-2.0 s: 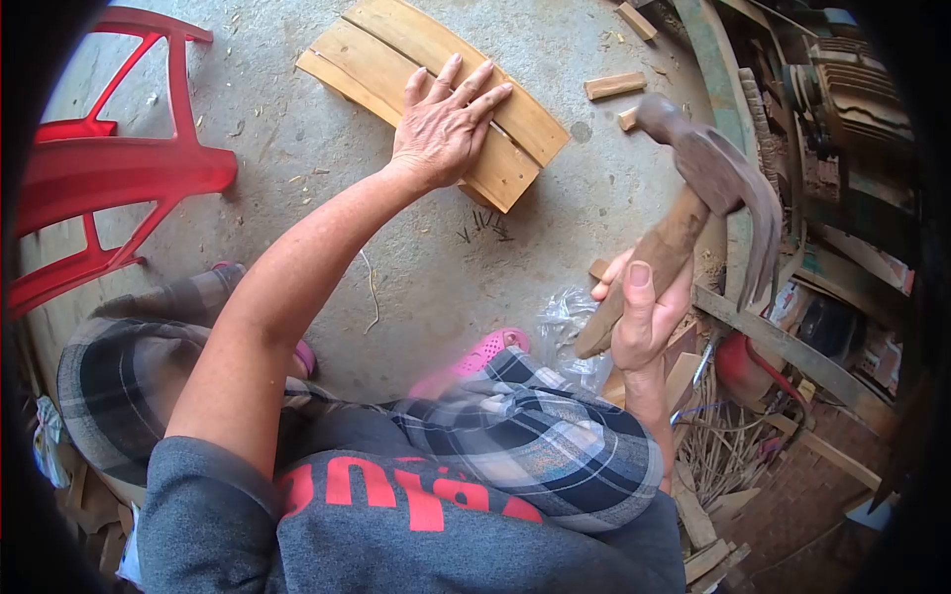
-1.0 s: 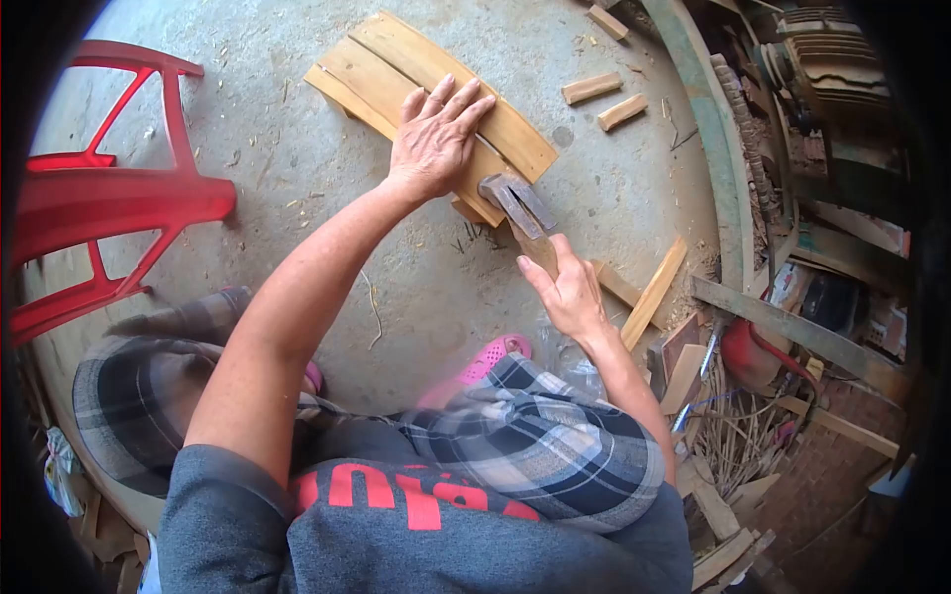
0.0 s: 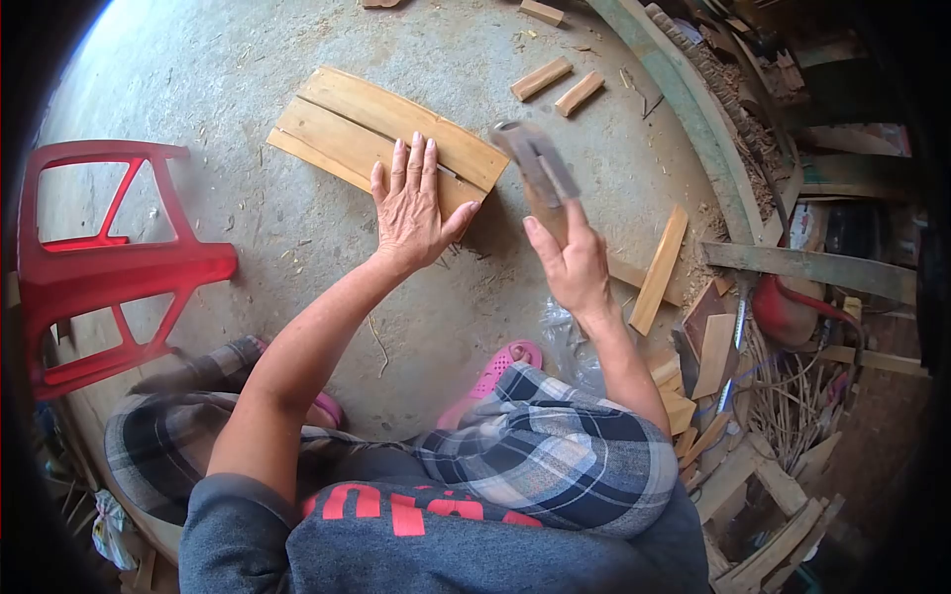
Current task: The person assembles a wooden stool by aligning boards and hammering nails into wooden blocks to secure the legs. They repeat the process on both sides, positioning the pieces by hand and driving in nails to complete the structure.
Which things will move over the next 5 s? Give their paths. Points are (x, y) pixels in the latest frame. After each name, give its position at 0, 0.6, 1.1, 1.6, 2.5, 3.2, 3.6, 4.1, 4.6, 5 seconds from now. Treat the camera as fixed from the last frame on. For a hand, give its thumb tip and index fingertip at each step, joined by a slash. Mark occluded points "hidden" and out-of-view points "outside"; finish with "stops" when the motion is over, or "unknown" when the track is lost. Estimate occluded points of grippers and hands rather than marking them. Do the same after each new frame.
small wooden stool: (389, 146) (389, 146) (385, 153) (373, 138) (370, 125) (379, 125) stops
claw hammer with wooden handle: (547, 203) (556, 199) (544, 226) (544, 226) (544, 226) (544, 226) (544, 226) (544, 226) (540, 221) (551, 222)
small metal nail: hidden hidden hidden hidden hidden hidden (432, 259) (370, 239) (274, 154) (281, 154)
left hand: (474, 204)/(429, 143) (450, 278)/(467, 220) (256, 165)/(251, 154) (290, 105)/(299, 114) (269, 155)/(274, 159) (322, 221)/(318, 215) (396, 253)/(394, 254) (368, 239)/(365, 240) (275, 153)/(278, 152) (277, 158)/(277, 154)
right hand: (528, 222)/(546, 206) (546, 221)/(566, 208) (491, 173)/(489, 187) (482, 150)/(494, 167) (464, 107)/(485, 111) (466, 240)/(475, 237) (432, 245)/(440, 242) (365, 251)/(376, 219) (521, 215)/(545, 194) (532, 217)/(560, 215)

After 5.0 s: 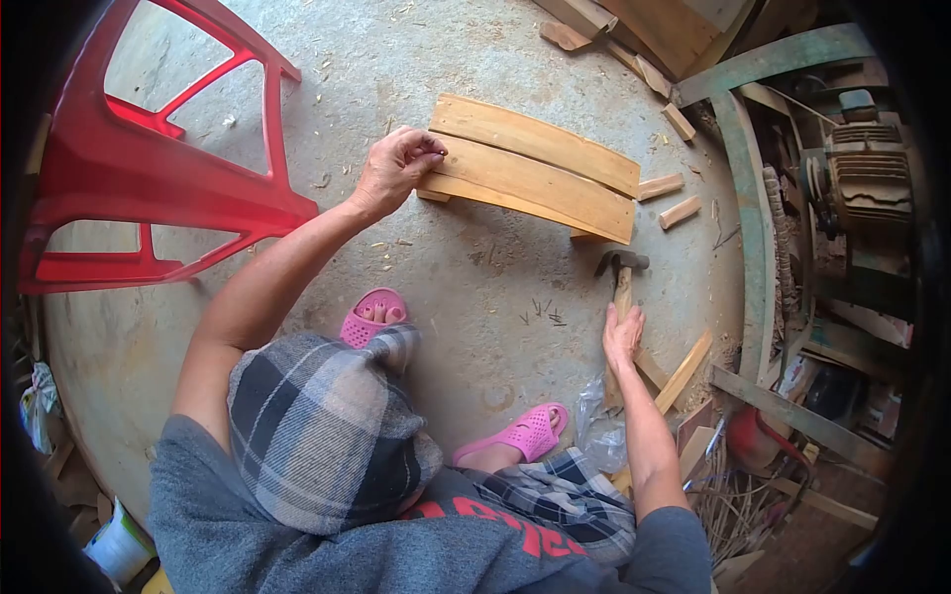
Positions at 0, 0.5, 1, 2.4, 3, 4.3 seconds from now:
claw hammer with wooden handle: (620, 315) (619, 272) (525, 236) (505, 205) (531, 128) (547, 160)
left hand: (438, 157)/(437, 151) (432, 158)/(433, 152) (436, 159)/(438, 151) (422, 153)/(421, 142) (420, 154)/(421, 143) (408, 152)/(418, 139)
right hand: (608, 305)/(628, 311) (595, 281)/(606, 276) (503, 253)/(518, 239) (486, 223)/(505, 197) (492, 167)/(522, 141) (502, 190)/(531, 169)

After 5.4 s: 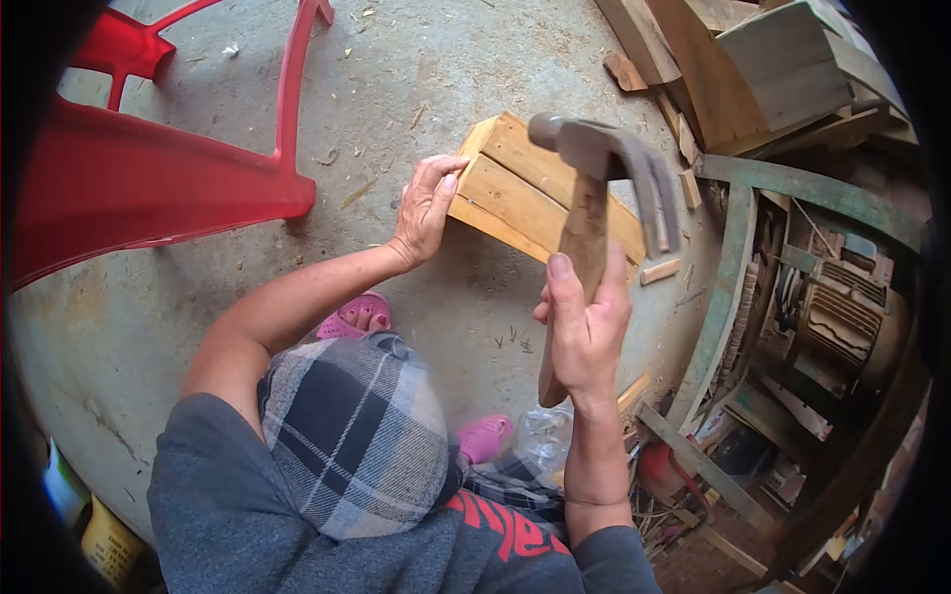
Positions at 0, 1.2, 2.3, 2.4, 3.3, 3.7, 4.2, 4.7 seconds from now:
small wooden stool: (542, 195) (551, 204) (565, 219) (562, 216) (572, 219) (563, 211) stops
claw hammer with wooden handle: (585, 230) (593, 173) (575, 356) (580, 362) stops
left hand: (451, 179)/(462, 162) (472, 174)/(475, 148) (470, 195)/(467, 157) (463, 193)/(459, 158) (522, 136)/(485, 106) (484, 119)/(482, 129) (475, 164)/(473, 137) (474, 210)/(465, 145)
right hand: (542, 257)/(553, 261) (559, 185)/(576, 183) (576, 355)/(598, 350) (591, 338)/(603, 332) (603, 301)/(609, 292) (637, 265)/(632, 253) (639, 266)/(631, 254) (622, 292)/(618, 275)

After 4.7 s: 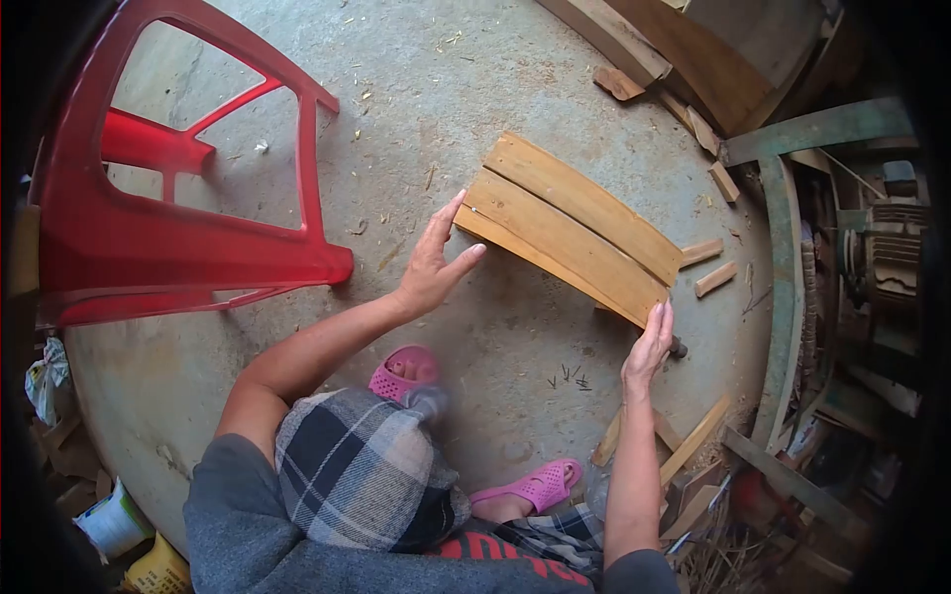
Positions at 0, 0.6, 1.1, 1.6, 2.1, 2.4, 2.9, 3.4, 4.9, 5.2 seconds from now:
small wooden stool: (569, 229) (595, 195) (606, 161) (608, 159) (610, 161) (608, 161) (607, 163) (602, 185) (594, 210) (594, 210)
left hand: (481, 250)/(461, 192) (498, 148)/(496, 122) (533, 96)/(530, 88) (535, 86)/(531, 71) (540, 83)/(534, 90) (542, 85)/(522, 101) (540, 88)/(533, 112) (505, 125)/(510, 119) (510, 367)/(518, 360) (509, 367)/(517, 358)
right hand: (662, 305)/(658, 289) (686, 250)/(689, 248) (700, 196)/(690, 209) (702, 198)/(690, 208) (704, 200)/(696, 206) (703, 198)/(695, 205) (695, 200)/(681, 204) (701, 268)/(688, 249) (588, 389)/(589, 382) (584, 388)/(585, 381)

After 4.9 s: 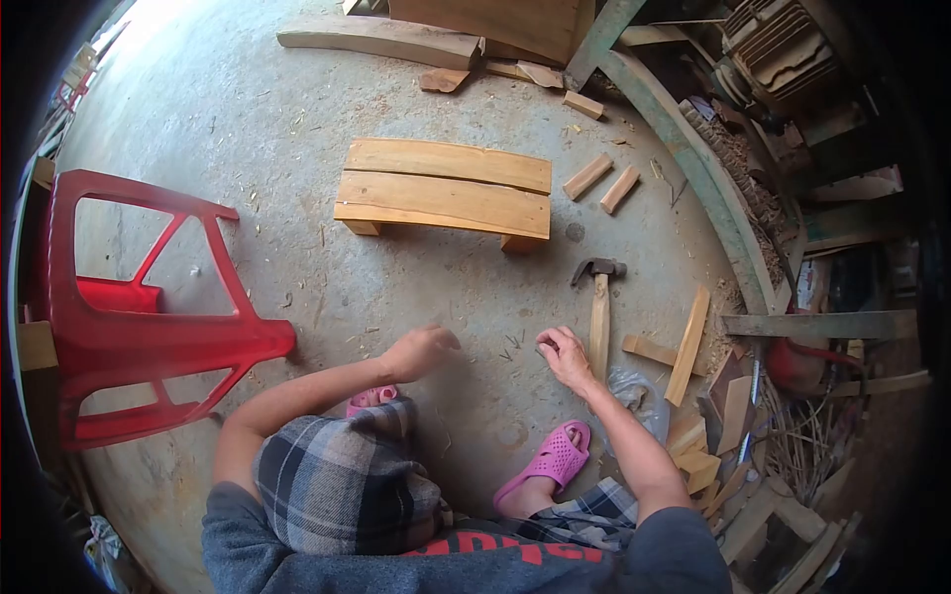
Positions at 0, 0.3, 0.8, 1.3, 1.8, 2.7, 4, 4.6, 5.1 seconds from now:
small wooden stool: (444, 189) (444, 189) (444, 189) (443, 190) (438, 201) (447, 220) stops
claw hammer with wooden handle: (600, 316) (600, 316) (600, 316) (600, 316) (600, 316) (600, 316) (655, 313) (598, 263) (572, 238)
left hand: (450, 356)/(456, 347) (449, 356)/(454, 346) (363, 184)/(362, 174) (368, 128)/(364, 147) (349, 143)/(358, 164) (526, 342)/(526, 335) (495, 179)/(514, 165) (522, 177)/(535, 157) (519, 179)/(534, 156)
right hand: (542, 346)/(540, 340) (538, 346)/(535, 341) (537, 341)/(542, 336) (543, 155)/(541, 158) (531, 156)/(525, 164) (610, 327)/(622, 324) (636, 316)/(643, 315) (579, 280)/(585, 275) (555, 261)/(562, 255)

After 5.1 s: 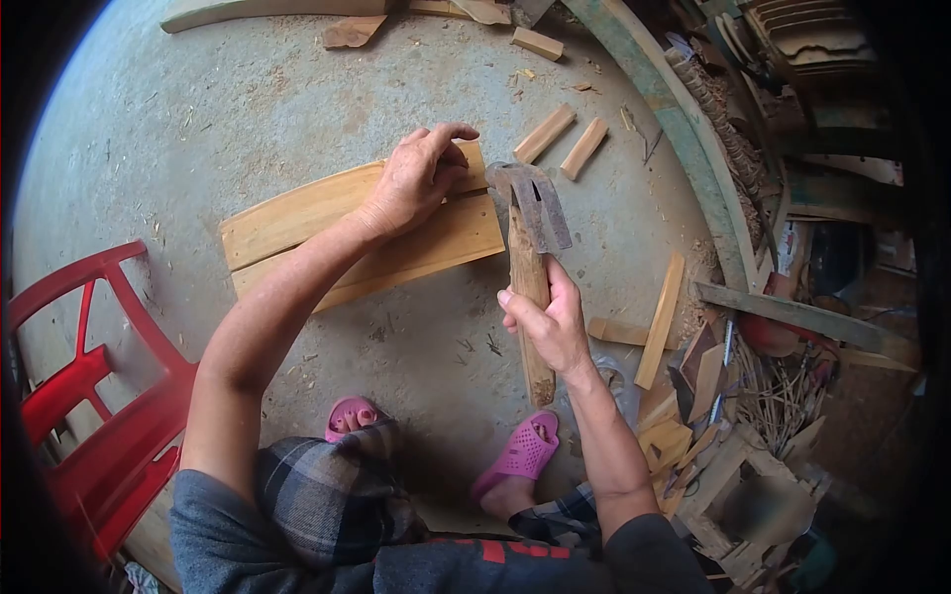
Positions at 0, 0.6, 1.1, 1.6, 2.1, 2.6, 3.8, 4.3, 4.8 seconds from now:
claw hammer with wooden handle: (528, 270) (539, 279) (536, 284) (529, 274) (519, 256) (527, 263) hidden (531, 292) (426, 298)
left hand: (453, 169)/(472, 136) (452, 169)/(463, 130) (454, 170)/(463, 132) (457, 168)/(466, 134) (455, 172)/(460, 134) (454, 168)/(460, 135) (463, 162)/(477, 134) (409, 214)/(417, 178) (225, 246)/(221, 240)
right hand: (505, 293)/(515, 278) (517, 295)/(525, 284) (516, 299)/(522, 287) (507, 283)/(515, 278) (504, 263)/(507, 268) (511, 267)/(511, 269) unknown

